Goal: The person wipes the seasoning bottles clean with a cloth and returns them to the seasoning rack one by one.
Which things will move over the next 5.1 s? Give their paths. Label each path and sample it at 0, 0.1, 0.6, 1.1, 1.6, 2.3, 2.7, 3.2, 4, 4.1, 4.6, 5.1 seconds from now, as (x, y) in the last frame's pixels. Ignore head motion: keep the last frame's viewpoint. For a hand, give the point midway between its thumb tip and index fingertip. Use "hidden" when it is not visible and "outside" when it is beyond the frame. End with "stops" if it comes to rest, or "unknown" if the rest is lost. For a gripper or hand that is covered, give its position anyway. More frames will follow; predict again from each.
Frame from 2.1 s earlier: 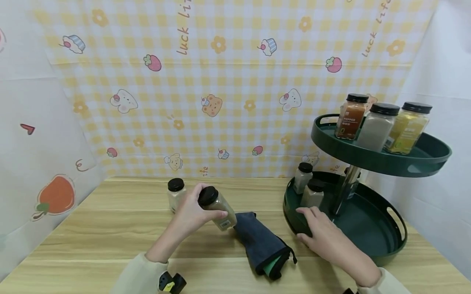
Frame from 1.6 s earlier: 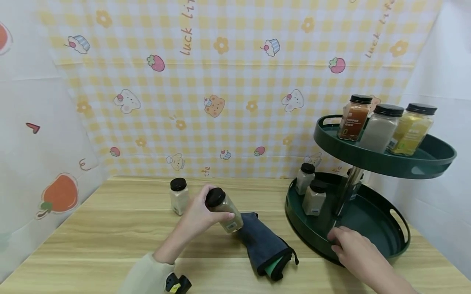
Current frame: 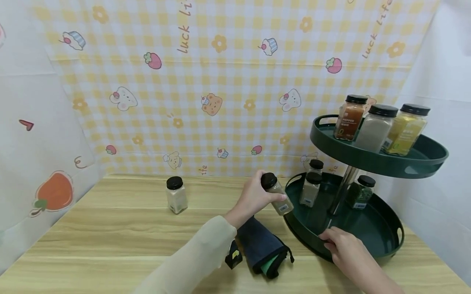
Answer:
black-capped bottle of tan seasoning: (277, 194) (281, 194) (302, 200) (304, 205) stops
folded dark blue and green cloth: (263, 246) (263, 246) (263, 246) (263, 246) (263, 246) (263, 246) (263, 246) (263, 246) (246, 240) (244, 239) (243, 230) (250, 219)
left hand: (277, 187) (280, 187) (301, 193) (304, 201) (306, 202) (252, 190) (202, 184) (181, 182) (170, 187) (170, 188) (175, 194) (189, 192)
right hand: (322, 246) (321, 245) (312, 240) (312, 240) (312, 241) (312, 240) (312, 239) (280, 226) (239, 235) (240, 234) (241, 229) (248, 216)

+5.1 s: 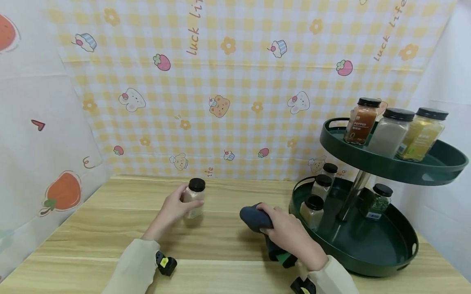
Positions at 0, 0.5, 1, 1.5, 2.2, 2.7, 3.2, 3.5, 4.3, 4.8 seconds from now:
black-capped bottle of off-white seasoning: (194, 198) (226, 211) (231, 218) (238, 219) (236, 218) (235, 218) (233, 218) (237, 220) stops
folded dark blue and green cloth: (260, 223) (264, 214) (257, 210) (261, 207) (260, 207) (259, 206) (255, 208) (260, 205) stops
left hand: (196, 194) (230, 215) (234, 222) (240, 223) stops
right hand: (255, 220) (260, 206) (251, 209) (257, 206) (255, 206) (254, 205) (250, 207) (255, 205) stops

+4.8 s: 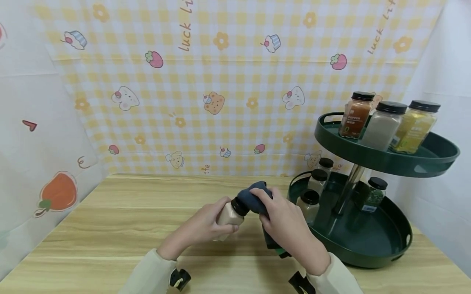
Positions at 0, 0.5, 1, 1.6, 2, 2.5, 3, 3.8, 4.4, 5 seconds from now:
folded dark blue and green cloth: (256, 203) (252, 204) (253, 203) (257, 202) (252, 205) (258, 201) (250, 206) (252, 210) (251, 210) (257, 215)
left hand: (235, 220) (235, 219) (235, 220) (236, 221) (236, 220) (237, 220) (236, 220) (235, 207) stops
right hand: (252, 204) (249, 204) (251, 205) (253, 203) (249, 206) (253, 202) (247, 206) (247, 204) (246, 208) (254, 213)

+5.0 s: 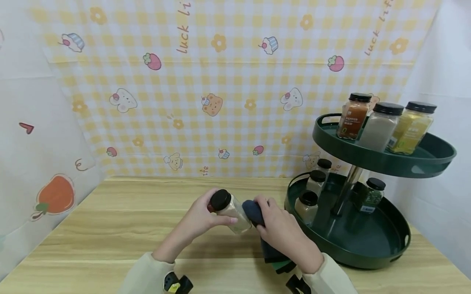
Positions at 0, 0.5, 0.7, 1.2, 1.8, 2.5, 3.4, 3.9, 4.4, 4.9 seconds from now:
left hand: (231, 209) (233, 215) (233, 215) (231, 209) (233, 212) (233, 215) (231, 210) (232, 210) (228, 197) (230, 200)
right hand: (253, 215) (244, 213) (244, 213) (251, 217) (244, 213) (243, 212) (244, 212) (250, 216) (249, 210) (247, 210)

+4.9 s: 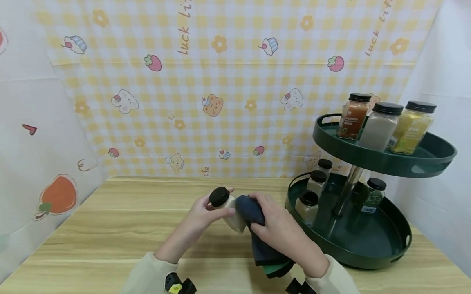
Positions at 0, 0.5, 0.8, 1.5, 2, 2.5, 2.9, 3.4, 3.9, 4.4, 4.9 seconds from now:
right hand: (247, 210) (245, 203) (244, 207) (247, 213) (240, 207) (252, 219) (246, 212) (246, 209) (251, 216) (243, 206) (251, 213)

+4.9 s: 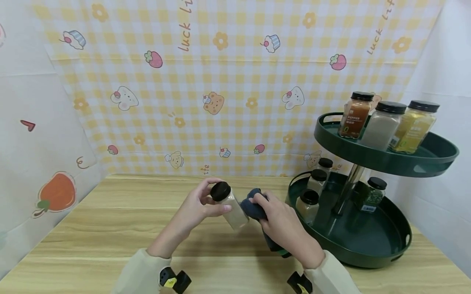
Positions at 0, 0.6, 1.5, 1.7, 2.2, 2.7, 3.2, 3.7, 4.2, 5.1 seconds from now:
black-capped bottle of off-white seasoning: (230, 206) (234, 212) (231, 211) (233, 214) (232, 211) (232, 211) (234, 215) (228, 208) (228, 203) (225, 207)
right hand: (252, 211) (245, 205) (248, 212) (246, 207) (250, 213) (247, 209) (247, 209) (249, 214) (255, 202) (253, 206)

